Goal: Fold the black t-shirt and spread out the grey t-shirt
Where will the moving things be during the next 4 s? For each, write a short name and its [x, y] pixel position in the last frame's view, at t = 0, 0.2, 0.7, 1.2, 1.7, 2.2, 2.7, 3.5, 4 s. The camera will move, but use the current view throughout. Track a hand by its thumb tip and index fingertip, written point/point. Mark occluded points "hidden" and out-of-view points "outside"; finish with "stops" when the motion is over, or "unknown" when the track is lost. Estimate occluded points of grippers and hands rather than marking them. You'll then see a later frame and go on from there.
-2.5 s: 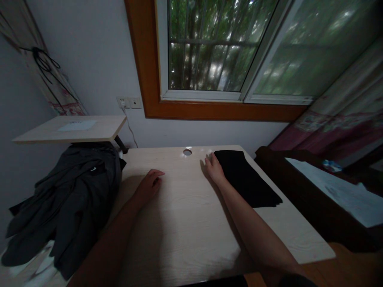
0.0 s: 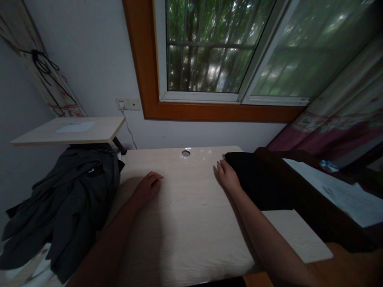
grey printed t-shirt: [76, 198] [76, 198] [76, 198] [78, 197] [79, 198] [105, 201] [149, 203] [178, 184] [179, 181]
left hand: [158, 181]/[163, 179] [158, 181]/[163, 180] [148, 175]/[153, 173] [98, 180]/[87, 169] [96, 184]/[91, 183] [140, 191]/[137, 192] [183, 223]/[175, 218] [180, 217]/[184, 191] [179, 205]/[187, 192]
right hand: [218, 166]/[218, 161] [215, 167]/[214, 162] [214, 168]/[212, 164] [214, 169]/[212, 166] [214, 170]/[211, 166] [214, 170]/[211, 165] [200, 180]/[192, 169] [216, 171]/[215, 171] [213, 173]/[213, 172]

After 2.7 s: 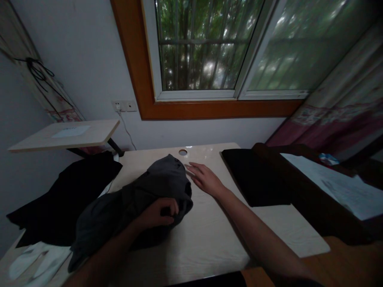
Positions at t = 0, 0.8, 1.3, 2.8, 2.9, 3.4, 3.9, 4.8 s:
grey printed t-shirt: [142, 203] [173, 183] [174, 180] [167, 181] [167, 181] [172, 182] [170, 180] [163, 172]
left hand: [176, 221]/[170, 217] [175, 216]/[178, 190] [175, 204]/[183, 191] [94, 179]/[89, 176] [90, 180]/[84, 179] [151, 183]/[152, 181] [179, 211]/[187, 200] [129, 172]/[130, 166]
right hand: [196, 178]/[187, 168] [212, 169]/[211, 169] [209, 171]/[208, 171] [218, 169]/[224, 174] [216, 170]/[223, 175] [216, 167]/[217, 169] [212, 170]/[211, 158] [204, 176]/[204, 162]

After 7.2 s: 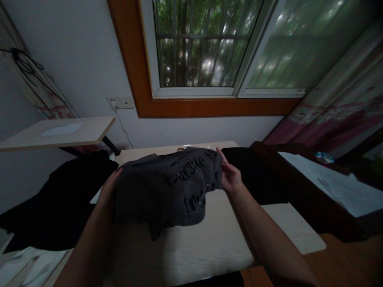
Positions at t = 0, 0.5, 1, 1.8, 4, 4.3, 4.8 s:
grey printed t-shirt: [171, 187] [172, 188] [180, 205] [172, 176] [169, 171] [169, 170] [173, 174]
left hand: [124, 168]/[126, 164] [149, 187]/[145, 165] [157, 196]/[161, 170] [139, 171]/[127, 160] [138, 171]/[140, 169] [136, 172]/[138, 172] [133, 173]/[134, 172]
right hand: [224, 161]/[219, 150] [203, 175]/[205, 154] [199, 185]/[191, 168] [219, 161]/[222, 149] [179, 192]/[172, 181] [188, 181]/[182, 178] [219, 164]/[224, 160]

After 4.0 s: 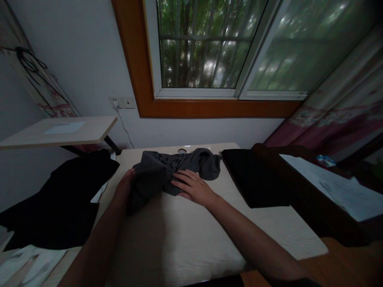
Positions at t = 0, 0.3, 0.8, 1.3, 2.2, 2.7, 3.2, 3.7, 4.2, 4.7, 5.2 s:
grey printed t-shirt: [170, 171] [170, 170] [174, 174] [177, 183] [171, 190] [168, 193] [171, 200] [172, 204] [172, 205] stops
left hand: [139, 171]/[141, 169] [138, 172]/[139, 171] [134, 172]/[135, 171] [137, 175]/[140, 179] [137, 182]/[138, 176] [140, 177]/[141, 172] [156, 196]/[166, 185] [155, 205]/[164, 209] [156, 180]/[160, 178] [157, 166]/[157, 164] [149, 176]/[148, 174]
right hand: [180, 192]/[173, 181] [189, 181]/[183, 179] [221, 165]/[226, 162] [226, 160]/[217, 161] [208, 168]/[199, 170] [199, 184]/[194, 185] [221, 169]/[212, 163] [223, 159]/[216, 158] [204, 169]/[204, 168] [221, 181]/[223, 187] [216, 182]/[216, 186]

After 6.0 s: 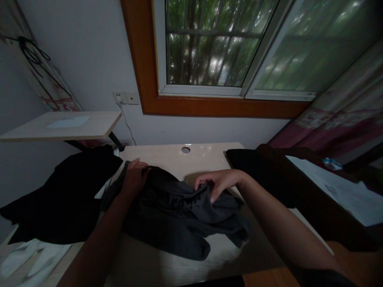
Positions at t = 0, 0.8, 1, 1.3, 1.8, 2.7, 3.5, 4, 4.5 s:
grey printed t-shirt: [176, 210] [176, 211] [178, 206] [178, 205] [179, 205] [178, 200] [177, 199] [180, 190] [178, 187]
left hand: [149, 168]/[149, 168] [145, 169]/[140, 175] [149, 170]/[146, 169] [147, 170]/[149, 165] [136, 165]/[139, 162] [150, 172]/[151, 171] [153, 173]/[154, 165] [155, 162]/[155, 155] [155, 160]/[156, 154]

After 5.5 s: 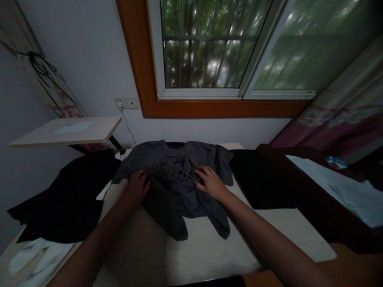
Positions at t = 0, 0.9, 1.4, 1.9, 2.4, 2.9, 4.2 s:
grey printed t-shirt: [177, 181] [176, 174] [174, 173] [173, 183] [175, 190] [177, 197] [177, 202]
left hand: [150, 181]/[150, 175] [157, 190]/[155, 184] [153, 197]/[161, 192] unknown
right hand: [196, 182]/[194, 172] [198, 185]/[196, 174] [214, 178]/[210, 175] [235, 178]/[231, 173] [217, 182]/[210, 173] [223, 208]/[225, 213] [209, 182]/[208, 181]

